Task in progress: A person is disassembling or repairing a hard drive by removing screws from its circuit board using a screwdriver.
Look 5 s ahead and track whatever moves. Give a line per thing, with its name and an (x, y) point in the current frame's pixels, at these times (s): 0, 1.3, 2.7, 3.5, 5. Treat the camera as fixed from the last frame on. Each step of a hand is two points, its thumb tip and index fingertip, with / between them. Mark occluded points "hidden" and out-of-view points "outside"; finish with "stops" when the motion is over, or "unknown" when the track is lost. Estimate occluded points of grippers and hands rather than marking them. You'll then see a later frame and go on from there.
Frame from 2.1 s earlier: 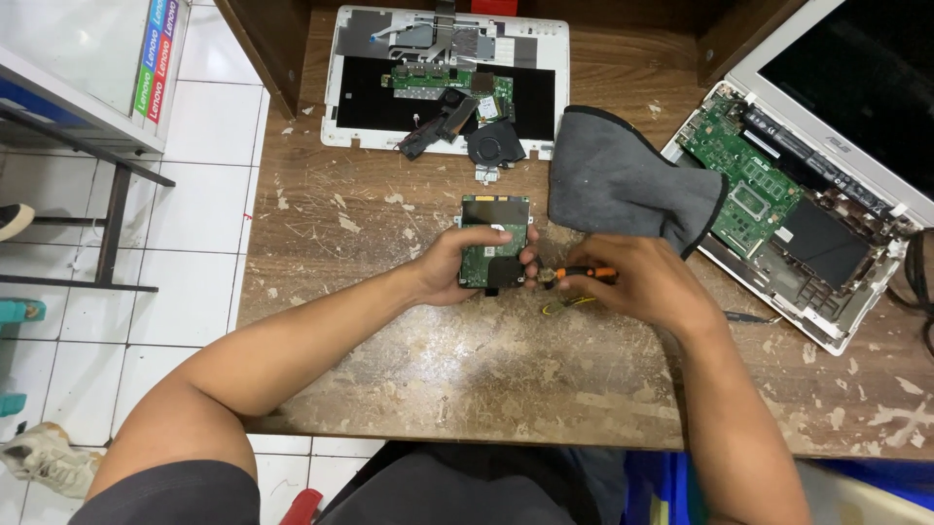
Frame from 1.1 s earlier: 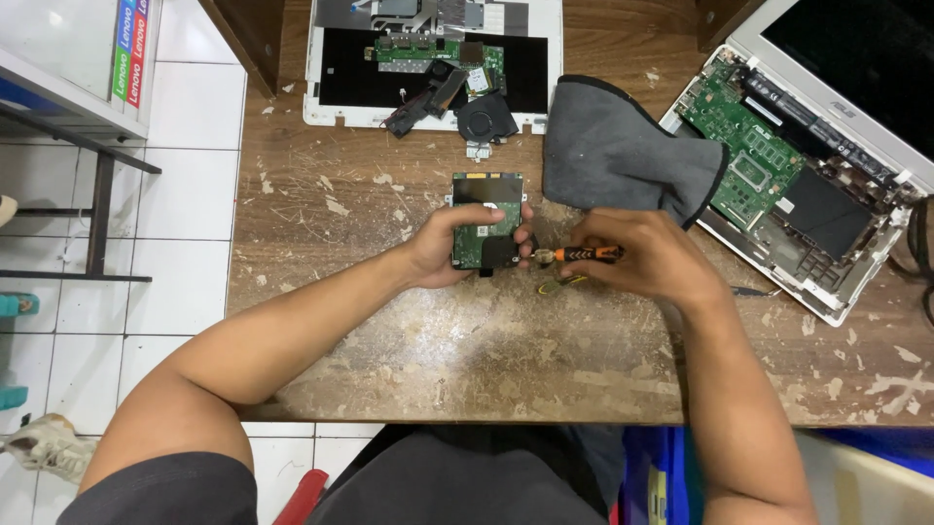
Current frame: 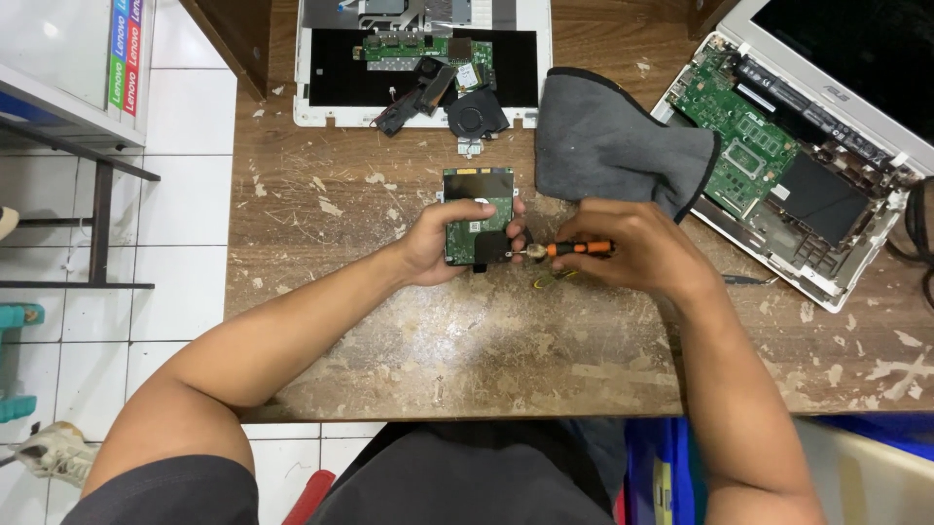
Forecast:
orange and black screwdriver: (563, 248) (566, 244) (611, 212) (602, 215) (601, 205)
left hand: (489, 213)/(521, 207) (489, 211)/(523, 206) (494, 214)/(533, 212) (502, 217)/(548, 205) (494, 218)/(539, 210)
right hand: (558, 265)/(552, 243) (556, 258)/(562, 239) (601, 218)/(610, 212) (591, 222)/(598, 214) (596, 215)/(599, 201)

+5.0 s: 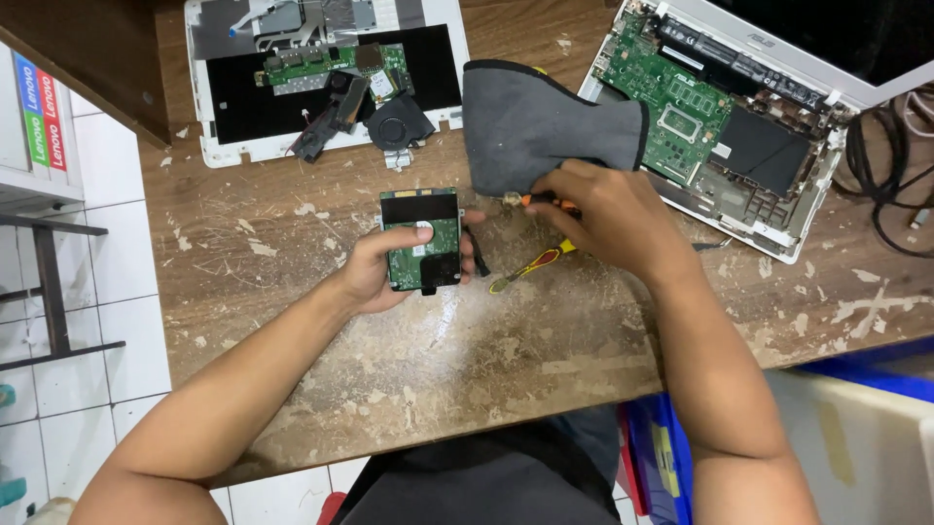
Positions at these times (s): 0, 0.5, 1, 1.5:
orange and black screwdriver: (539, 201) (520, 187) (512, 200) (506, 209)
right hand: (536, 212)/(536, 197) (520, 194)/(513, 182) (515, 194)/(504, 191) (505, 221)/(499, 207)

